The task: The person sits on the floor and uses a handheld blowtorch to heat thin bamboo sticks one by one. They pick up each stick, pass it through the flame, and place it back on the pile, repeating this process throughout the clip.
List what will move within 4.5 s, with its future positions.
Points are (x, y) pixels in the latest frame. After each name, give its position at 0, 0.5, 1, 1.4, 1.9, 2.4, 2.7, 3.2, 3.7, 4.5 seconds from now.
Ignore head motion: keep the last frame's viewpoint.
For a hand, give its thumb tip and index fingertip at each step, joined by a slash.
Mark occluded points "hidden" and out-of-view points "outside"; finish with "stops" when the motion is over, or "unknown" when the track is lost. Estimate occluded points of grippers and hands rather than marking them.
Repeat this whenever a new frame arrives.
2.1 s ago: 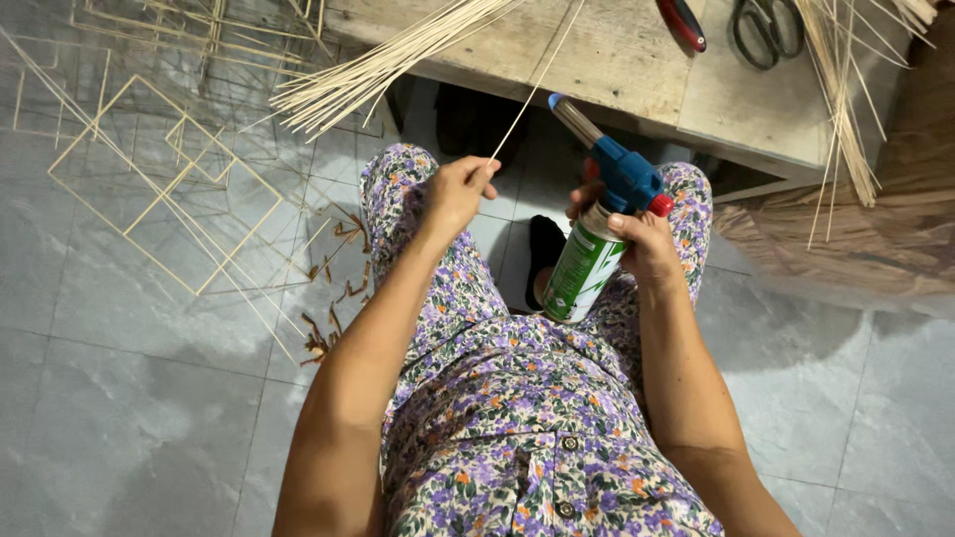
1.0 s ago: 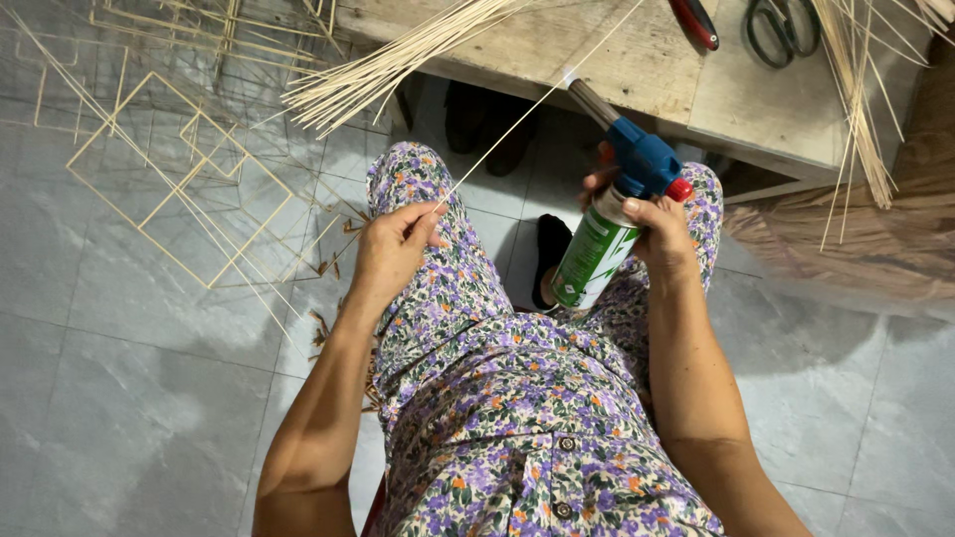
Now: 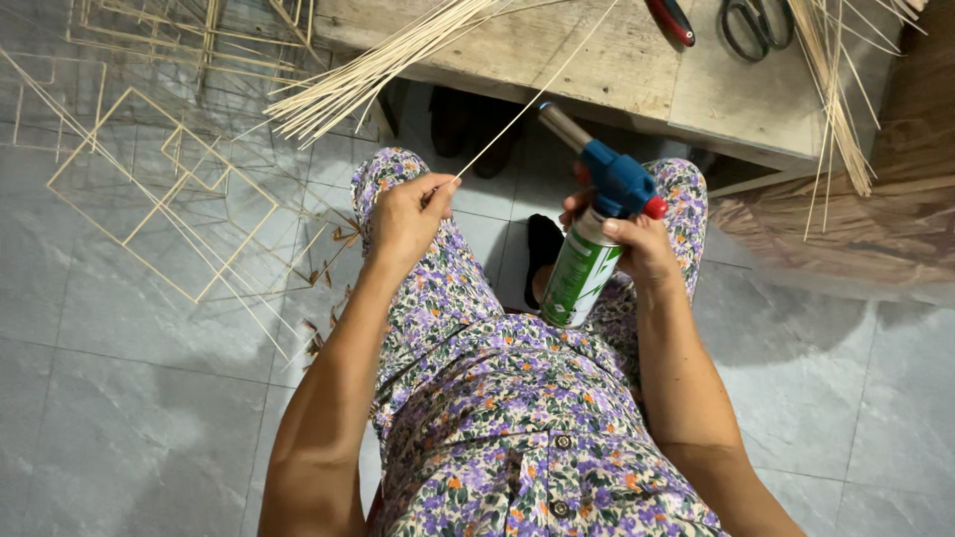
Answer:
blue blowtorch on green gas canister: (600, 224) (611, 209) (636, 191) (654, 178) (665, 165) (648, 185) (634, 189) (618, 190) (619, 194) (609, 200)
thin bamboo stick: (475, 161) (463, 177) (452, 200) (453, 210) (448, 217) (351, 207) (124, 216) (132, 209) hidden hidden
left hand: (453, 186)/(454, 180) (441, 202)/(443, 192) (435, 219)/(437, 208) (429, 234)/(433, 221) (422, 245)/(427, 231) (345, 235)/(350, 219) (151, 236)/(145, 216) (139, 214)/(134, 211) (253, 102)/(249, 90) (305, 91)/(302, 88)
right hand: (607, 228)/(588, 167) (622, 211)/(604, 150) (651, 188)/(638, 128) (667, 174)/(656, 116) (683, 160)/(675, 104) (664, 175)/(667, 125) (646, 183)/(648, 137) (625, 187)/(626, 139) (628, 193)/(630, 142) (615, 203)/(617, 147)

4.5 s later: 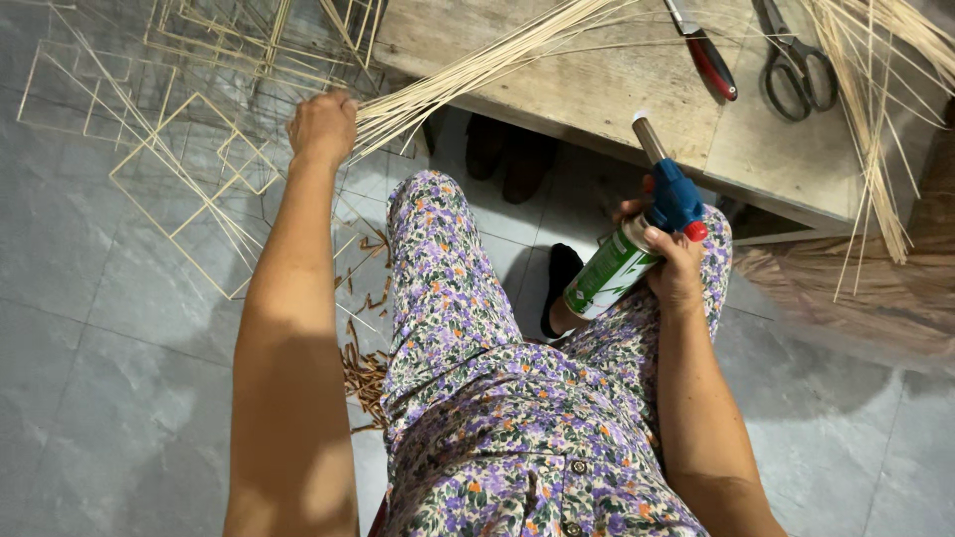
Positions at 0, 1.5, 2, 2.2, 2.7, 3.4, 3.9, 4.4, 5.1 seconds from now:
blue blowtorch on green gas canister: (640, 231) (637, 230) (632, 234) (631, 236) (627, 239) (580, 266) (563, 270) (586, 255) (591, 247)
thin bamboo stick: hidden (161, 94) (492, 135) (508, 154) (528, 166) (537, 123) (535, 122) (534, 126) (518, 142)
left hand: (353, 103)/(350, 100) (205, 133)/(224, 120) (468, 178)/(477, 165) (478, 209)/(487, 191) (468, 229)/(476, 212) (451, 199)/(454, 195) (453, 197)/(455, 193) (451, 202)/(454, 198) (433, 227)/(435, 220)
right hand: (647, 235)/(652, 181) (645, 234)/(649, 181) (637, 239)/(642, 183) (636, 239)/(641, 183) (632, 242)/(636, 186) (580, 279)/(561, 223) (561, 287)/(539, 235) (588, 264)/(567, 206) (596, 252)/(576, 195)

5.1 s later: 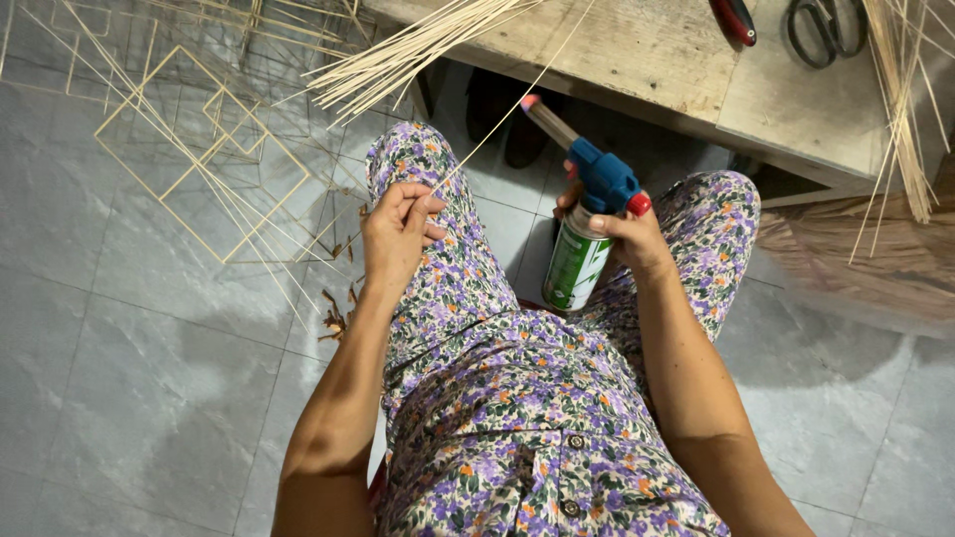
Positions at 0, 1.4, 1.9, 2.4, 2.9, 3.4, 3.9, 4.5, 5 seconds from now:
blue blowtorch on green gas canister: (591, 218) (606, 211) (585, 224) (602, 203) (594, 227) (612, 214) (624, 214) (607, 219) (625, 202)
thin bamboo stick: (515, 107) (494, 134) (464, 157) (466, 165) (467, 175) (474, 172) (494, 159) (464, 170) (460, 179)
left hand: (427, 199)/(429, 192) (485, 143)/(483, 134) (446, 173)/(447, 163) (442, 187)/(442, 176) (429, 210)/(432, 198) (462, 209)/(446, 167) (502, 157)/(502, 143) (456, 181)/(459, 166) (448, 191)/(452, 175)
right hand: (595, 223)/(576, 163) (610, 215)/(597, 157) (591, 230)/(568, 175) (606, 205)/(590, 148) (600, 234)/(576, 176) (618, 220)/(601, 158) (629, 220)/(611, 157) (614, 228)/(589, 165) (635, 204)/(618, 143)

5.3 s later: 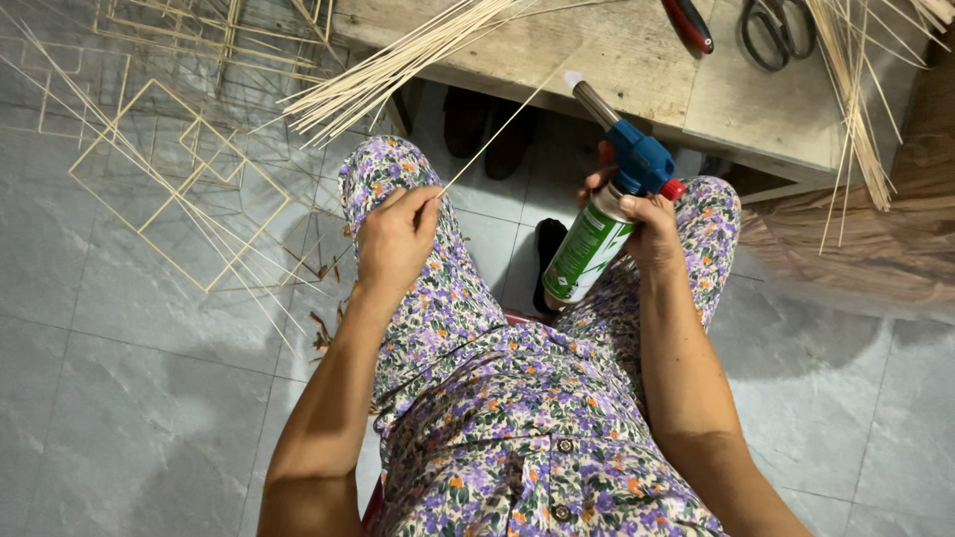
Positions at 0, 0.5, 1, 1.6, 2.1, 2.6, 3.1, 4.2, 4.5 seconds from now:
blue blowtorch on green gas canister: (612, 204) (616, 207) (607, 217) (623, 200) (644, 196) (626, 199) (625, 204) (618, 220) (621, 217)
thin bamboo stick: (443, 191) (451, 184) (458, 175) (464, 189) (394, 176) (105, 188) hidden hidden hidden
thin bamboo stick: hidden hidden hidden hidden hidden hidden hidden (462, 3) outside
left hand: (435, 200)/(436, 188) (488, 177)/(466, 143) (478, 166)/(476, 162) (469, 191)/(472, 184) (388, 193)/(399, 179) (107, 186)/(99, 168) (164, 151)/(148, 131) (359, 50)/(350, 49) (363, 37)/(359, 31)
right hand: (622, 204)/(606, 148) (627, 207)/(613, 153) (616, 217)/(600, 160) (636, 200)/(626, 143) (658, 197)/(650, 141) (640, 198)/(629, 146) (638, 205)/(628, 149) (626, 223)/(617, 168) (632, 221)/(623, 165)

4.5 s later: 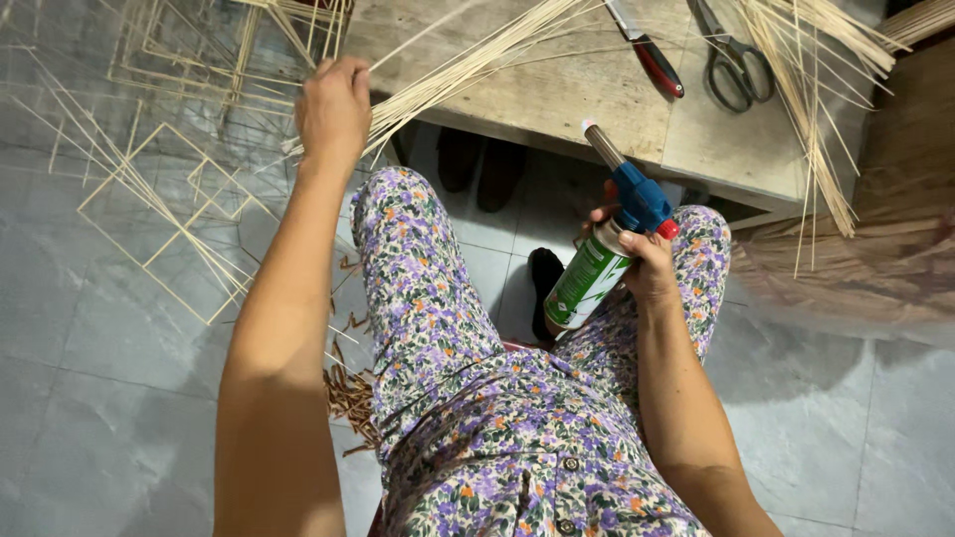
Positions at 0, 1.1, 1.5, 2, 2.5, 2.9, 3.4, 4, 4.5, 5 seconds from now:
blue blowtorch on green gas canister: (613, 236) (607, 259) (597, 259) (574, 273) (556, 279) (579, 250) (601, 234) (596, 237) (578, 259) (587, 248)
thin bamboo stick: (433, 27) (503, 133) (499, 164) (512, 129) (514, 137) (507, 141) (510, 144) (486, 135) (483, 154) (479, 167)
left hand: (364, 73)/(360, 67) (431, 213)/(428, 187) (414, 222)/(407, 219) (432, 193)/(434, 188) (438, 199)/(434, 197) (431, 206)/(426, 202) (406, 225)/(403, 218) (437, 202)/(421, 168) (432, 195)/(430, 184) (416, 216)/(417, 204)
right hand: (623, 240)/(613, 186) (617, 268)/(599, 204) (608, 269)/(589, 205) (582, 285)/(557, 227) (559, 289)/(532, 234) (583, 255)/(566, 197) (606, 239)/(595, 181) (603, 242)/(590, 187) (582, 262)/(561, 209) (593, 250)/(577, 193)

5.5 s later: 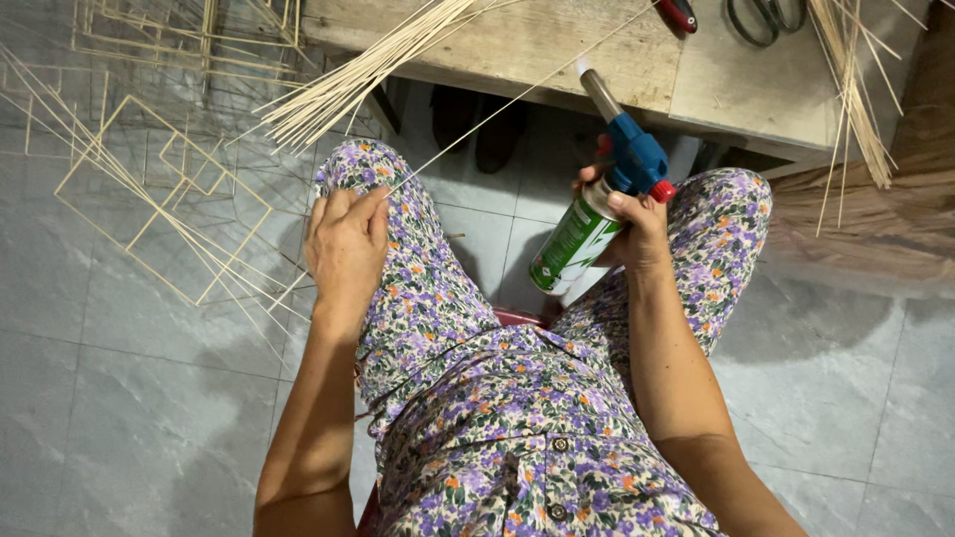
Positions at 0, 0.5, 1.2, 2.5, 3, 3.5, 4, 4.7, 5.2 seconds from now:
blue blowtorch on green gas canister: (604, 198) (606, 195) (581, 211) (615, 189) (623, 181) (629, 174) (617, 201) (635, 190) (625, 191)
thin bamboo stick: (466, 134) (461, 132) (449, 151) (418, 168) (415, 179) (414, 178) (413, 177) (134, 233) (173, 220)
left hand: (387, 203)/(386, 189) (449, 175)/(432, 135) (410, 188)/(411, 176) (374, 207)/(375, 195) (373, 214)/(374, 199) (374, 214)/(376, 199) (376, 211)/(376, 197) (156, 236)/(135, 210) (197, 245)/(186, 235)
right hand: (611, 200)/(607, 140) (612, 198)/(610, 141) (589, 211)/(576, 155) (624, 188)/(627, 139) (631, 179)/(636, 128) (638, 173)/(642, 125) (627, 200)/(620, 143) (647, 186)/(645, 134) (639, 187)/(635, 139)

